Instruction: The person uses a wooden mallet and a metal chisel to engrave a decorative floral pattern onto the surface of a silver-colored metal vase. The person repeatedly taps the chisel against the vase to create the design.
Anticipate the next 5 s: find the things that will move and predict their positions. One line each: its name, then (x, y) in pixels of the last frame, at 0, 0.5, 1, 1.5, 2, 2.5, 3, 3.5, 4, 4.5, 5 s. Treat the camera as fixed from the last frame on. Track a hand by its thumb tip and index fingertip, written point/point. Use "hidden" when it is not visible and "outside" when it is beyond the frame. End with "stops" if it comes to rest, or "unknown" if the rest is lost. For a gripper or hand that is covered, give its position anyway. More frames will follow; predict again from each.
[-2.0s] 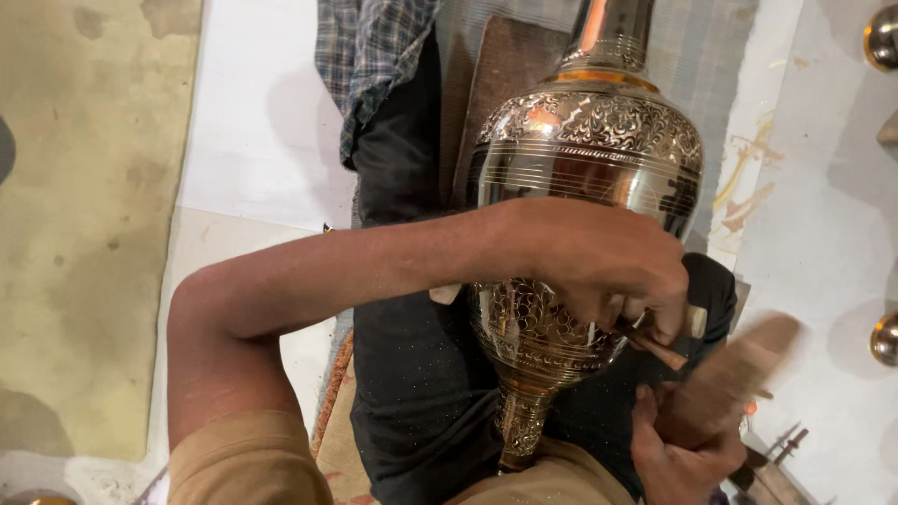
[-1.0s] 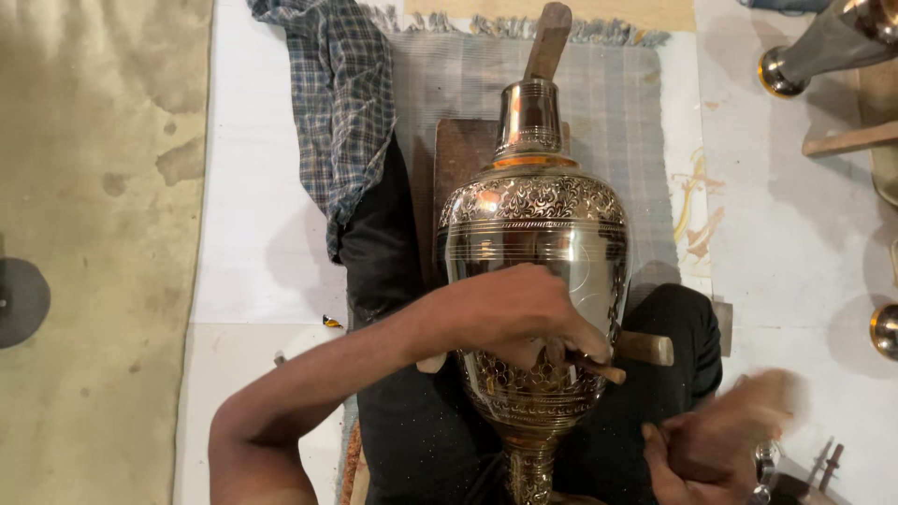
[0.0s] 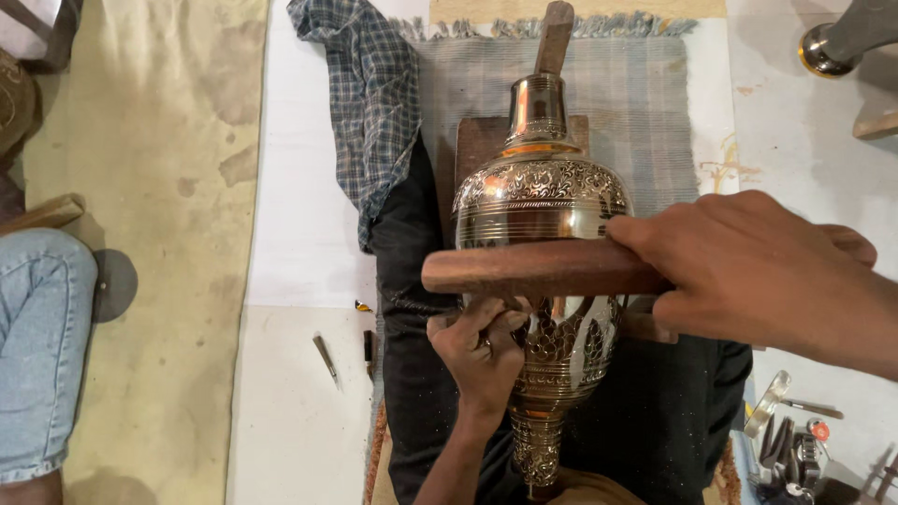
wooden mallet stick: (617, 265) (710, 270) (665, 337) (717, 421) (672, 282) (628, 216) (666, 270) (644, 318) (530, 256) (549, 260) (617, 298)
thin metal chisel: (508, 309) (566, 296) (573, 305) (591, 342) (551, 298) (525, 294) (560, 306) (535, 313) (512, 303) (520, 304) (530, 322)
left hand: (500, 308)/(518, 294) (523, 308)/(564, 284) (551, 306)/(604, 304) (555, 317)/(603, 333) (517, 303)/(551, 289) (524, 291)/(534, 287) (515, 308)/(552, 295) (520, 303)/(547, 305) (503, 308)/(517, 293) (513, 298)/(524, 287) (506, 322)/(526, 313)
right hand: (682, 316)/(669, 270) (650, 340)/(662, 323) (671, 397)/(683, 366) (667, 396)/(690, 393) (674, 344)/(675, 315) (624, 310)/(628, 283) (655, 332)/(659, 310) (727, 391)/(713, 338) (620, 293)/(615, 257) (638, 318)/(619, 276) (644, 347)/(639, 304)

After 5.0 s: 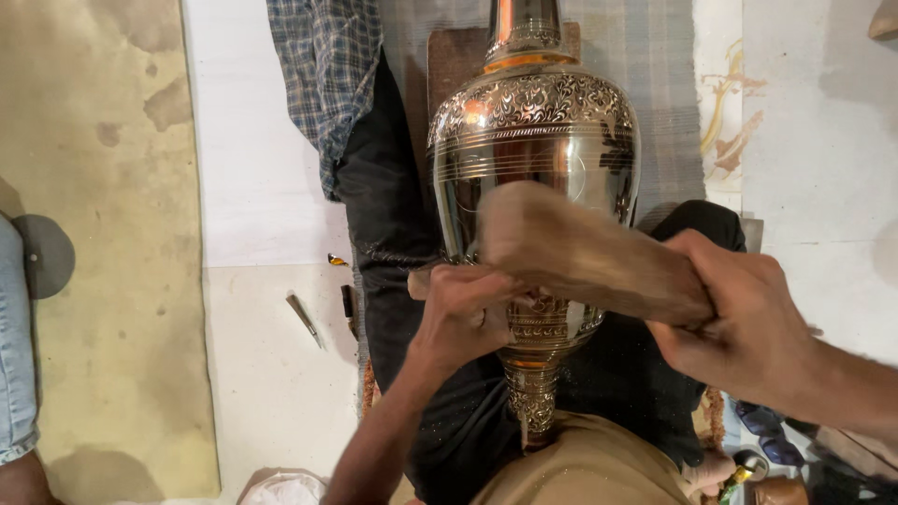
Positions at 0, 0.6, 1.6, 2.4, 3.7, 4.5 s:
wooden mallet stick: (617, 267) (594, 249) (678, 319) (680, 337) (583, 256) (601, 288)
thin metal chisel: (522, 297) (506, 281) (568, 290) hidden (525, 291) hidden
left hand: (497, 298)/(518, 289) (502, 281)/(512, 269) (521, 308)/(541, 291) (540, 312)/(568, 298) (500, 296)/(516, 277) (498, 299)/(521, 299)
right hand: (647, 319)/(641, 272) (653, 319)/(648, 286) (679, 349)/(686, 298) (730, 374)/(731, 332) (680, 322)/(662, 279) (686, 348)/(668, 304)

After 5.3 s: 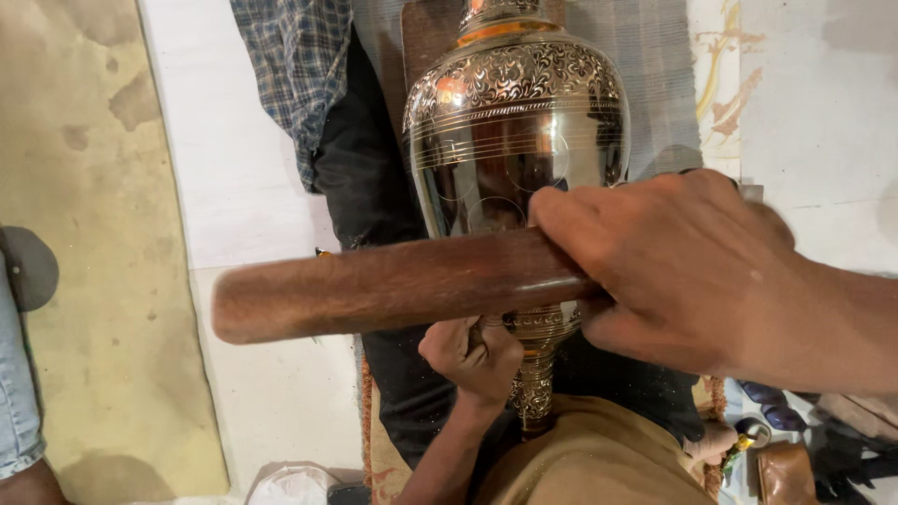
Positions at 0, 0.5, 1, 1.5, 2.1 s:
wooden mallet stick: (477, 274) (574, 307) (600, 285) (575, 279) (711, 159)
thin metal chisel: (474, 331) hidden hidden hidden (425, 275)
left hand: (483, 308)/(489, 323) (502, 323)/(516, 303) (494, 316)/(491, 324) (495, 304)/(513, 301) (446, 281)/(433, 268)
right hand: (623, 304)/(609, 261) (678, 338)/(654, 279) (681, 328)/(655, 265) (672, 319)/(648, 258) (673, 259)/(688, 242)

